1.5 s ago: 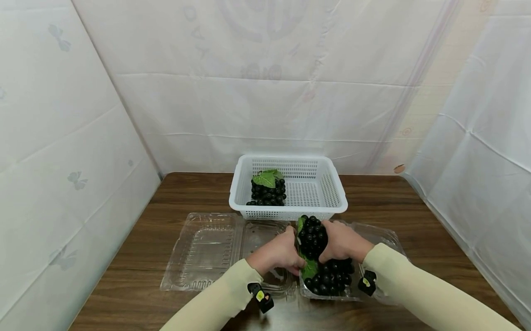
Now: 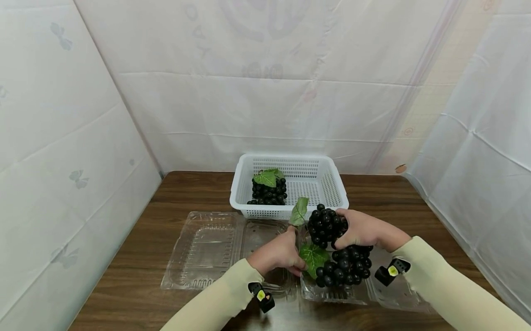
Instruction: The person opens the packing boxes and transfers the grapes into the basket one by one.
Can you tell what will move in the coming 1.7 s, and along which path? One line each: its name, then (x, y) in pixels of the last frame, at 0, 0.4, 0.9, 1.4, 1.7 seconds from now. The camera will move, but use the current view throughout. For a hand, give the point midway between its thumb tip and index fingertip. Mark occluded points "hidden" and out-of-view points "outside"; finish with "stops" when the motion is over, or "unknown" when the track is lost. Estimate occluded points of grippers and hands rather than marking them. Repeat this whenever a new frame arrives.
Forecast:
bunch of black grapes with green leaves: (337, 247) (339, 241) (336, 217) (331, 193) (326, 182)
right hand: (331, 228) (332, 220) (330, 197) (328, 173) (323, 165)

